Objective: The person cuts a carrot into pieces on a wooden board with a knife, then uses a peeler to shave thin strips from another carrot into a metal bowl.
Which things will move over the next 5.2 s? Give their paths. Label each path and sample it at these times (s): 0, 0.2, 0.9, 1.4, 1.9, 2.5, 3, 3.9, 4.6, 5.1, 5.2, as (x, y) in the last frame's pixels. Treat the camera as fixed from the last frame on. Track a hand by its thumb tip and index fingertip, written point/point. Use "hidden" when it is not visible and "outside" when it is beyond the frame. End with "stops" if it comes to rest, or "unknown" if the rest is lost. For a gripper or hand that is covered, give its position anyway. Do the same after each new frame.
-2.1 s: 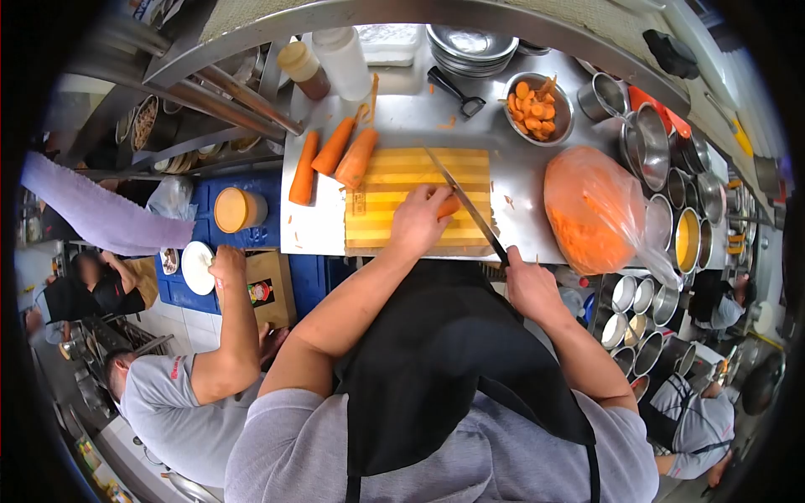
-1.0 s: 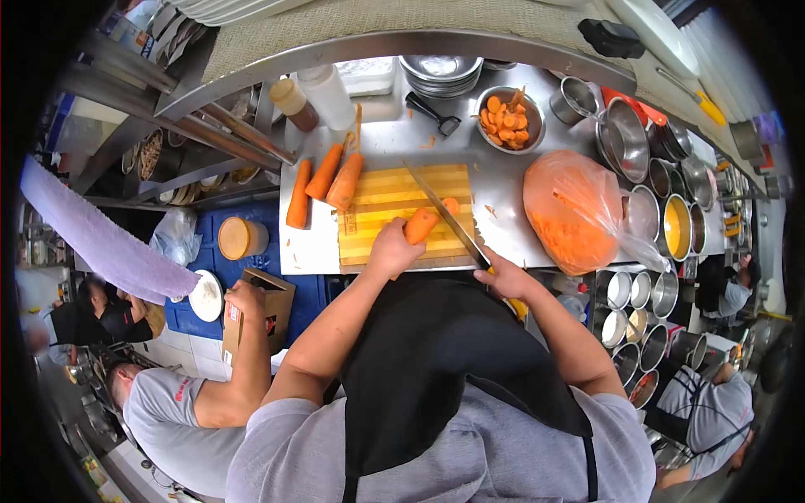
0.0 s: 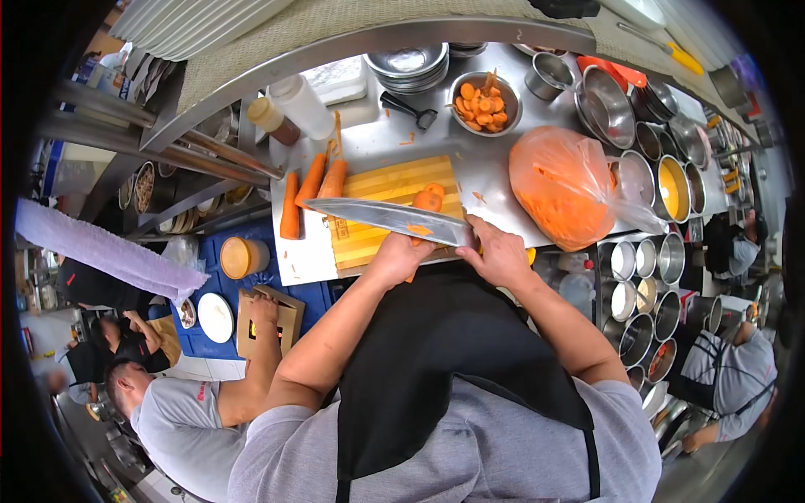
yellow-handled chef's knife: (421, 224) (433, 210) (421, 211) (419, 216) (456, 199) (411, 218) (421, 216) (463, 184) (490, 140) (514, 229) (513, 243)
large carrot: (416, 241) (418, 234) (407, 234) (417, 238) (398, 224) (406, 236) (410, 235) (385, 210) (366, 210) stops
left hand: (435, 244)/(430, 227) (431, 241)/(417, 209) (420, 243)/(398, 209) (427, 237)/(416, 210) (408, 240)/(390, 213) (427, 237)/(425, 223) (422, 239)/(409, 209) (390, 234)/(377, 194) (512, 179)/(511, 145) (474, 120)/(470, 99) (452, 151)/(452, 132)
right hand: (459, 250)/(471, 218) (466, 239)/(481, 218) (461, 238)/(473, 219) (457, 242)/(472, 220) (484, 231)/(495, 227) (450, 245)/(462, 222) (455, 241)/(469, 222) (491, 224)/(506, 204) (511, 209)/(536, 181) (534, 288)/(558, 258) (533, 297)/(557, 268)

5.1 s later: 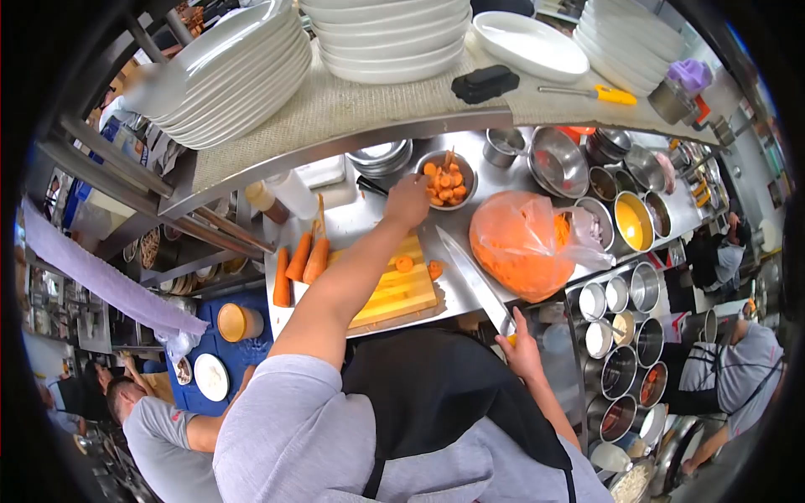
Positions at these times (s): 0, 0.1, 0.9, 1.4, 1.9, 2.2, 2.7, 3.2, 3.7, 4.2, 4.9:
yellow-handled chef's knife: (482, 289) (483, 302) (496, 299) (499, 306) (454, 274) (399, 245) (372, 228) stops
large carrot: (344, 281) (344, 281) (344, 281) (344, 281) (346, 279) (347, 277) (285, 349) (279, 356) (314, 347) (322, 350) (285, 369)
black vegetable peeler: (372, 187) (372, 187) (372, 187) (372, 187) (372, 187) (372, 187) (372, 187) (360, 189) (392, 196) (448, 201) (415, 288)
metal bowl of carrot scraps: (447, 181) (447, 181) (447, 181) (447, 181) (447, 181) (447, 181) (447, 181) (447, 181) (447, 181) (442, 181) (376, 267)
left hand: (432, 197)/(428, 178) (416, 226)/(416, 209) (439, 264)/(437, 252) (443, 256)/(443, 252) (376, 258)/(359, 234) (358, 288)/(344, 261) (296, 353)/(280, 344) (280, 355)/(277, 359) (314, 356)/(313, 339) (321, 368)/(317, 332) (275, 363)/(298, 353)
right hand: (498, 338)/(519, 309) (499, 347)/(520, 318) (506, 341)/(526, 318) (512, 346)/(529, 323) (474, 313)/(487, 282) (422, 268)/(424, 236) (387, 224)/(395, 212) (368, 194)/(356, 179) (387, 204)/(386, 198) (442, 216)/(439, 202) (413, 296)/(404, 287)

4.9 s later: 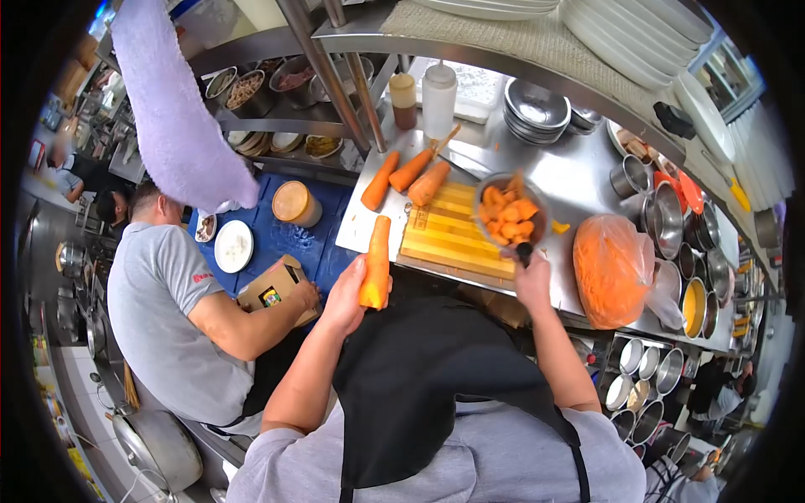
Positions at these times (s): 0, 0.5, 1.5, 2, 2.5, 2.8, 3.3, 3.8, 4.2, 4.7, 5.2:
large carrot: (376, 264) (423, 247) (447, 219) (459, 224) (460, 233) (458, 237) (452, 219) (443, 214) (447, 228) (443, 214) (440, 224)
black vegetable peeler: (525, 254) (533, 254) (516, 230) (496, 238) (468, 233) (508, 172) (461, 215) (496, 171) (472, 190) (459, 204) (456, 210)
metal bowl of carrot scraps: (511, 213) (491, 227) stops
left hand: (357, 254)/(383, 257) (406, 237)/(430, 242) (428, 216)/(446, 214) (445, 216)/(462, 217) (441, 213)/(461, 221) (436, 224)/(454, 234) (435, 208)/(451, 213) (428, 204)/(446, 210) (433, 216)/(451, 220) (431, 199)/(447, 206) (429, 208)/(445, 211)
right hand: (518, 260)/(513, 248) (529, 266)/(533, 243) (516, 250)/(511, 231) (509, 242)/(508, 234) (471, 237)/(479, 229) (499, 180)/(512, 186) (463, 214)/(474, 213) (498, 171)/(507, 177) (472, 187)/(483, 191) (466, 200)/(476, 202) (453, 209)/(465, 208)

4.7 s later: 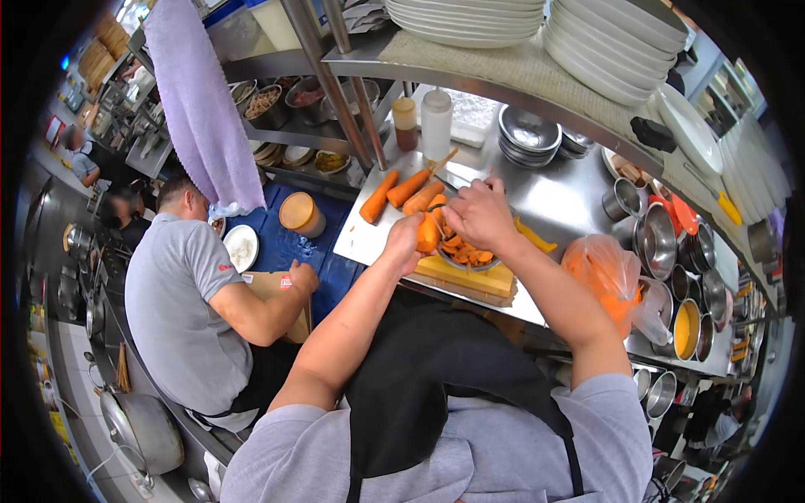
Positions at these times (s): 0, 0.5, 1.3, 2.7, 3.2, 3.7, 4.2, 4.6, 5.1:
large carrot: (430, 226) (427, 235) (428, 224) (431, 224) (439, 220) (431, 225) (444, 223) (442, 239) (440, 233)
black vegetable peeler: (443, 216) (441, 223) (438, 222) (437, 222) (491, 190) (443, 238) (455, 222) (452, 223) (471, 214)
left hand: (418, 211)/(434, 219) (416, 219)/(432, 223) (417, 210)/(430, 212) (421, 208)/(435, 205) (421, 208)/(443, 205) (417, 212)/(435, 211) (431, 210)/(445, 207) (430, 222)/(447, 217) (427, 224)/(443, 229)
right hand: (448, 211)/(458, 215) (437, 220)/(449, 221) (441, 217)/(453, 218) (438, 217)/(450, 217) (490, 185)/(501, 195) (444, 234)/(431, 227) (453, 219)/(464, 217) (451, 226)/(460, 225) (476, 208)/(484, 213)

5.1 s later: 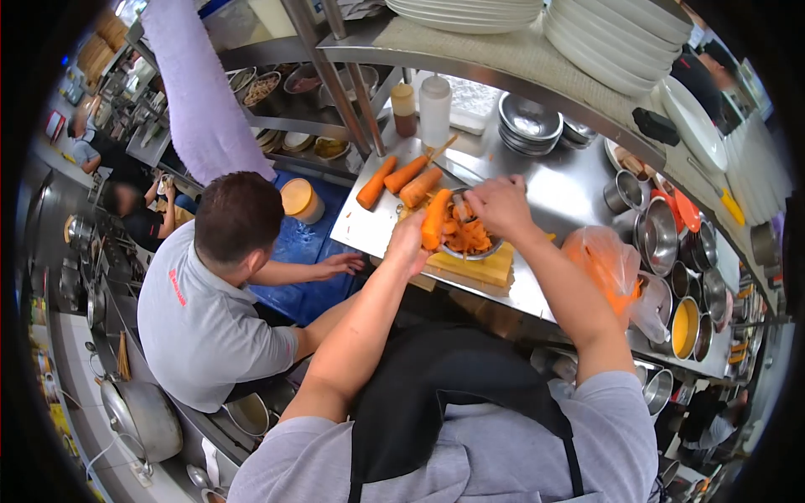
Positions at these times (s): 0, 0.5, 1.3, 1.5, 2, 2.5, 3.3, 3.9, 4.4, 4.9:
large carrot: (435, 220) (440, 234) (426, 217) (432, 225) (430, 218) (426, 210) (422, 208) (427, 211) (423, 209) (434, 210)
black vegetable peeler: (467, 201) (447, 229) (435, 225) (439, 222) (470, 194) (432, 222) (440, 204) (436, 208) (461, 189) (440, 213)
left hand: (422, 211)/(438, 216) (424, 219)/(441, 222) (412, 206)/(424, 208) (418, 212)/(432, 217) (415, 209)/(430, 213) (411, 203)/(426, 202) (413, 203)/(426, 204) (412, 204)/(423, 199) (415, 206)/(426, 206) (422, 203)/(436, 198)
right hand: (471, 195)/(480, 201) (449, 225)/(458, 225) (439, 217)/(449, 218) (442, 214)/(452, 216) (471, 187)/(481, 193) (433, 217)/(446, 217) (443, 202)/(455, 206) (436, 207)/(446, 206) (466, 182)/(475, 189) (442, 208)/(456, 211)

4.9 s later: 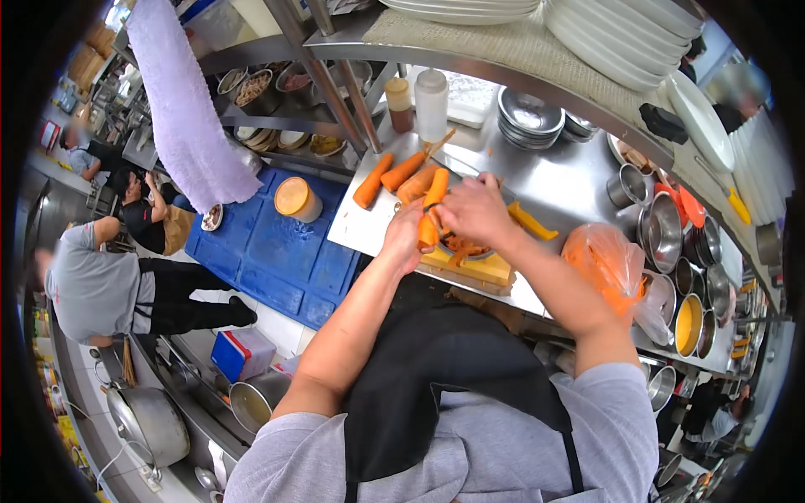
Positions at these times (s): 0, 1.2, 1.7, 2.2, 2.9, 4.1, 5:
large carrot: (431, 211) (426, 218) (414, 224) (419, 228) (422, 239) (412, 217) (419, 203)
black vegetable peeler: (438, 215) (431, 220) (435, 212) (475, 186) (455, 196) (490, 188) (466, 193)
left hand: (419, 205)/(434, 198) (413, 215)/(428, 208) (401, 216)/(419, 218) (404, 227)/(423, 218) (405, 238)/(423, 230) (407, 221)/(412, 204) (439, 216)/(424, 191)
right hand: (440, 210)/(454, 213) (433, 217)/(443, 213) (437, 212)/(447, 213) (478, 180)/(486, 188) (451, 192)/(463, 196) (493, 185)/(498, 196) (470, 191)/(478, 203)

